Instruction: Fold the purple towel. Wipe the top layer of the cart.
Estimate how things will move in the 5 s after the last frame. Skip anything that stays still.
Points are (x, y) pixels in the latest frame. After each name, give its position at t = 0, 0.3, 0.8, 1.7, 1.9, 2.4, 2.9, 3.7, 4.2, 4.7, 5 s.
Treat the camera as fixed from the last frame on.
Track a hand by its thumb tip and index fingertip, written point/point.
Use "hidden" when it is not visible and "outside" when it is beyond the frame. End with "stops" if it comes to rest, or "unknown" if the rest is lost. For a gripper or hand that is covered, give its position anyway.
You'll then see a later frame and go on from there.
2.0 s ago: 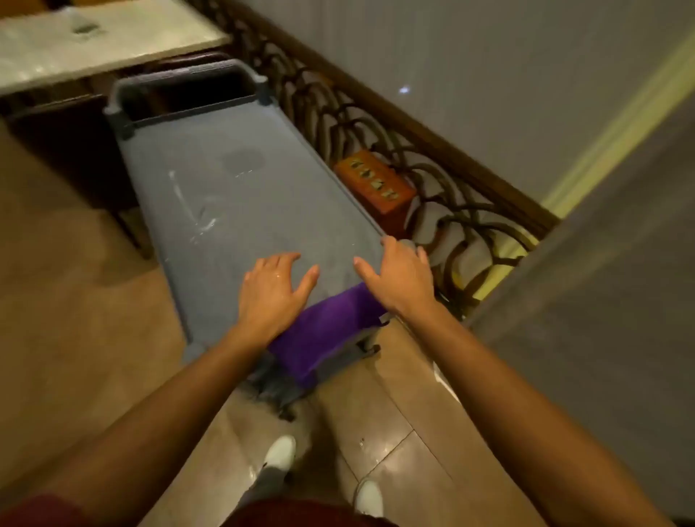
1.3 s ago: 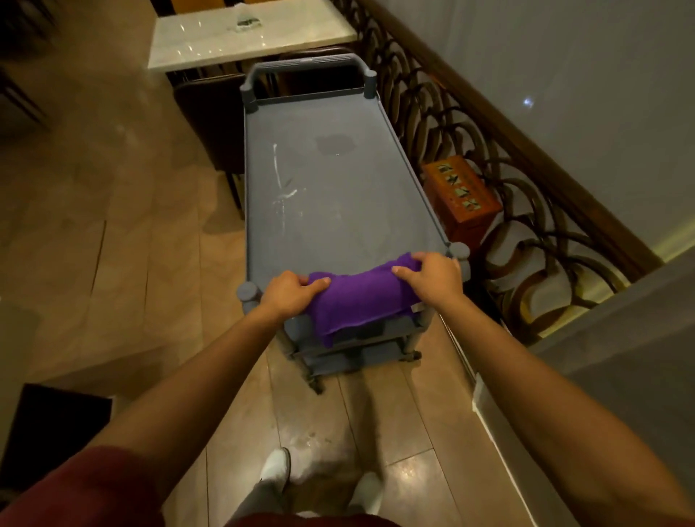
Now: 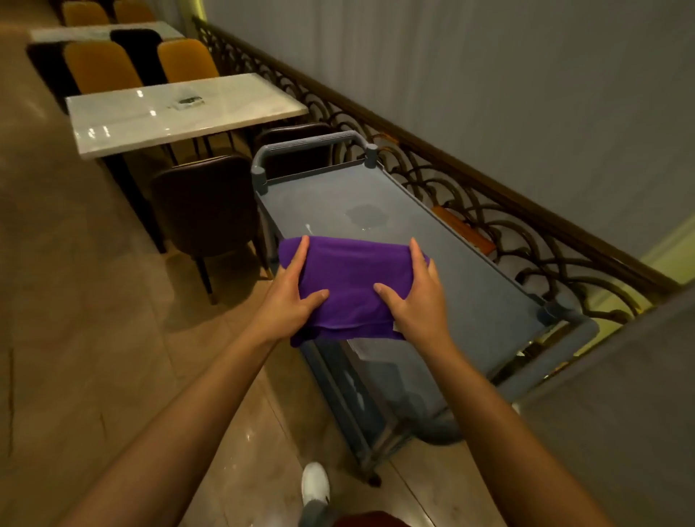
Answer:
purple towel: (351, 286) (333, 226) (324, 187) (363, 193) (377, 194) (385, 196) (382, 199) (438, 236) (434, 254) (377, 213) (359, 200)
left hand: (331, 288)/(303, 233) (322, 232)/(304, 191) (308, 225)/(331, 203) (365, 186)/(386, 183) (382, 181)/(392, 171) (395, 173)/(409, 175) (393, 180)/(402, 166) (333, 200)/(339, 187) (317, 197)/(324, 187) (316, 202)/(323, 188) (312, 195)/(316, 182)
right hand: (375, 282)/(415, 239) (360, 218)/(393, 181) (341, 176)/(357, 146) (359, 190)/(385, 189) (378, 200)/(421, 186) (407, 194)/(431, 203) (403, 199)/(412, 214) (409, 249)/(432, 234) (411, 254)/(438, 254) (366, 209)/(379, 202) (345, 200)/(359, 196)

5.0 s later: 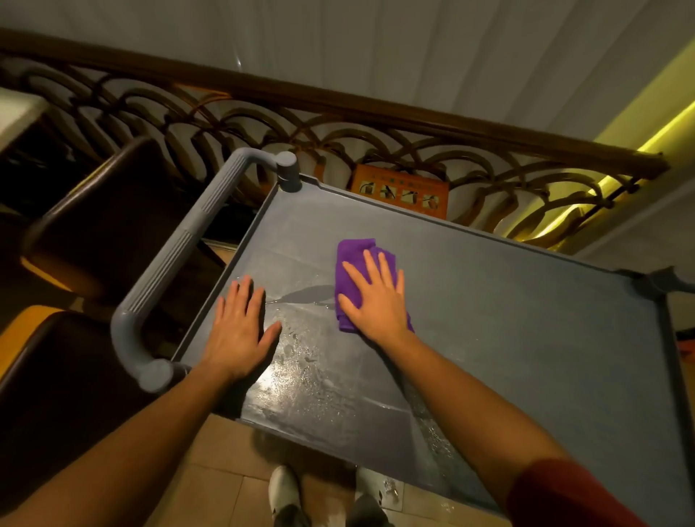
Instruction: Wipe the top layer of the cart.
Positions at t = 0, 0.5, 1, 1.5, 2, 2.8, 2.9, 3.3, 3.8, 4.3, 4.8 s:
purple towel: (364, 278) (359, 245) (303, 262) (247, 321) (284, 285) (323, 423) (329, 410) (341, 381) (496, 428) (446, 395) (637, 480)
left hand: (281, 319)/(258, 284) (280, 373)/(229, 327) (262, 408)/(223, 363) (269, 409)/(213, 367) (270, 428)/(208, 383) (257, 410)/(229, 366) (244, 388)/(223, 352) (291, 383)/(263, 348) (308, 395)/(265, 347) (364, 393)/(329, 365) (403, 409)/(357, 367)
right hand: (340, 291)/(346, 263) (349, 273)/(352, 244) (306, 261)/(311, 226) (277, 332)/(249, 322) (297, 297)/(289, 261) (324, 375)/(320, 345) (311, 385)/(338, 358) (293, 413)/(291, 373) (480, 467)/(465, 431) (412, 440)/(401, 406) (616, 525)/(603, 481)

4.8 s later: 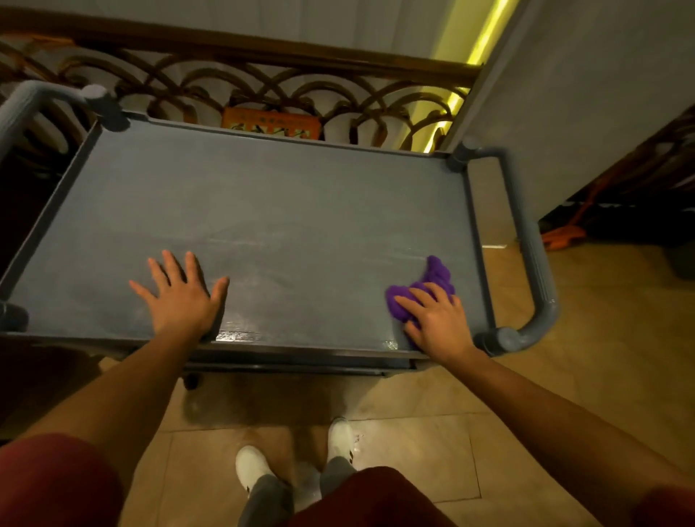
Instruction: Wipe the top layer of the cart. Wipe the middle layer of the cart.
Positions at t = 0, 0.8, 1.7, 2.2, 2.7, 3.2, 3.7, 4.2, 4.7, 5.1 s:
purple towel: (420, 291) (435, 315) (287, 406) (335, 492) (307, 392) (268, 360) (269, 398) (310, 431) (315, 377) (319, 356)
left hand: (226, 276)/(187, 255) (294, 310)/(263, 270) (281, 402)/(291, 304) (328, 453)/(331, 436) (297, 365)/(289, 324) (270, 334)/(270, 332) (263, 370)/(275, 346) (294, 419)/(303, 393) (307, 364)/(309, 358) (288, 361)/(296, 341)
right hand: (408, 326)/(401, 300) (414, 329)/(432, 316) (307, 332)/(275, 356) (363, 481)/(336, 441) (308, 394)/(312, 367) (280, 329)/(278, 324) (286, 387)/(288, 365) (329, 437)/(328, 418) (318, 381)/(323, 366) (322, 357)/(326, 347)

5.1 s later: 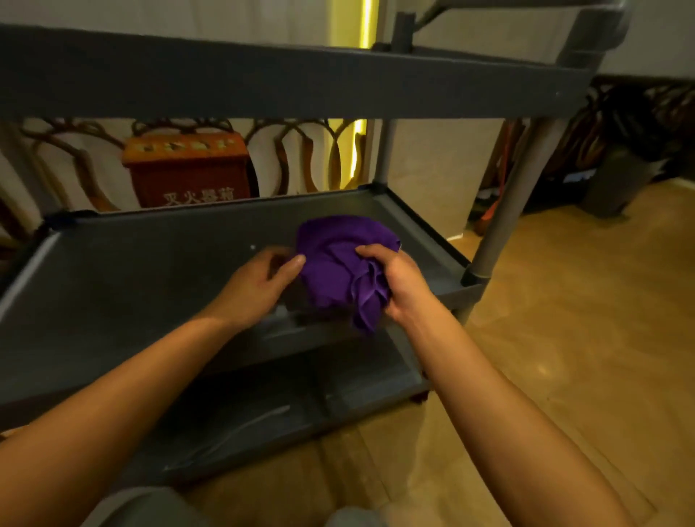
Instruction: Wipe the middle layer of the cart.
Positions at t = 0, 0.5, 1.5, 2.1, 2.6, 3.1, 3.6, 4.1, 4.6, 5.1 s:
purple towel: (345, 264) (331, 236) (281, 235) (288, 216) (295, 221) (152, 221) (125, 305) (224, 244) (190, 241) (126, 341)
left hand: (301, 258)/(300, 257) (176, 300)/(128, 280) (134, 322)/(83, 304) (75, 347)/(27, 327) (104, 340)/(57, 312) (102, 348)/(49, 314) (51, 319)/outside (68, 331)/(35, 325) (50, 320)/(44, 338) (39, 316)/(33, 349)
right hand: (351, 254)/(351, 245) (344, 212)/(339, 213) (261, 231)/(263, 238) (288, 221)/(287, 211) (284, 219)/(293, 223) (131, 229)/(133, 230) (163, 302)/(127, 311) (226, 229)/(207, 219) (198, 249)/(188, 235) (155, 347)/(124, 330)

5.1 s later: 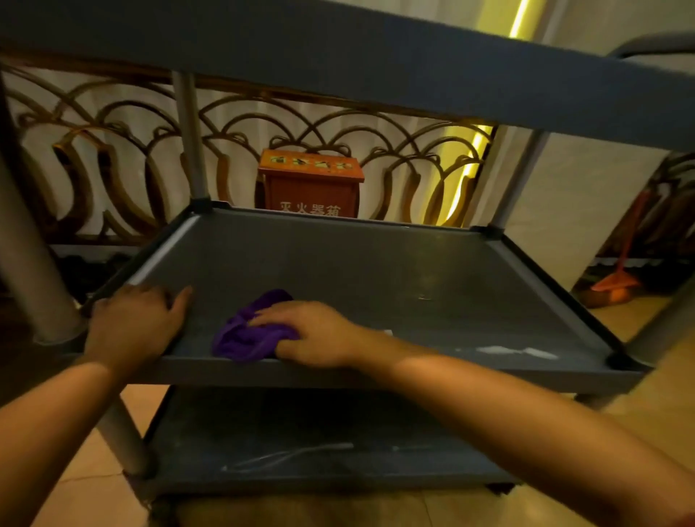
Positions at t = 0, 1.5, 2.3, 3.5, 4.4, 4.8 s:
purple towel: (254, 329) (497, 322) (314, 317) (406, 288) (214, 338) (349, 469)
left hand: (193, 286)/(174, 315) (260, 333)/(247, 305) (246, 293)/(227, 313) (199, 339)/(154, 312) (184, 283)/(208, 287) (324, 411)/(358, 414)
right hand: (277, 343)/(253, 318) (512, 333)/(497, 318) (319, 333)/(313, 310) (401, 283)/(401, 291) (219, 320)/(199, 292) (359, 440)/(348, 410)

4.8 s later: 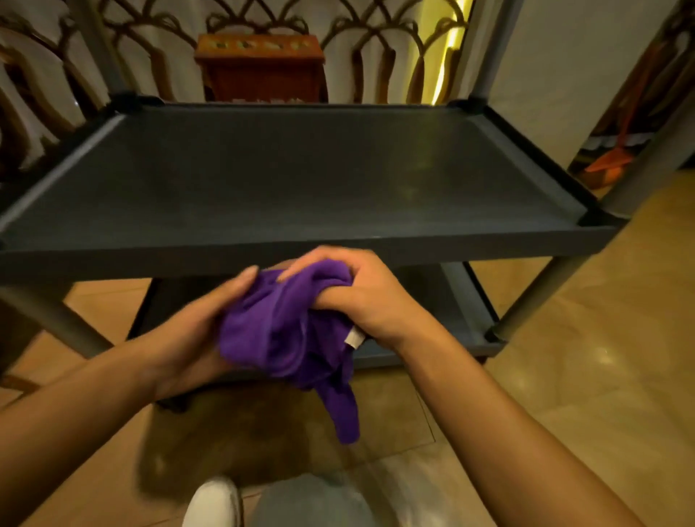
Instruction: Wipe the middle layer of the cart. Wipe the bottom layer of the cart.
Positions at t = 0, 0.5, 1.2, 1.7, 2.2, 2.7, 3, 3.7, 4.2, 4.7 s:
purple towel: (293, 326) (356, 329) (324, 323) (430, 282) (423, 309) (347, 325) (249, 342) (170, 360) (268, 349) (124, 317)
left hand: (258, 273)/(300, 276) (348, 317)/(350, 297) (323, 292)/(301, 279) (215, 348)/(191, 341) (208, 370)/(173, 366) (205, 388)/(158, 359) (186, 394)/(150, 354) (150, 353)/(120, 346) (149, 362)/(134, 351) (149, 358)/(145, 359)
right hand: (303, 301)/(287, 272) (383, 343)/(371, 303) (324, 315)/(325, 306) (434, 288)/(440, 282) (416, 318)/(432, 300) (345, 337)/(346, 318) (234, 359)/(241, 328) (180, 369)/(163, 345) (272, 335)/(257, 336) (135, 333)/(134, 297)

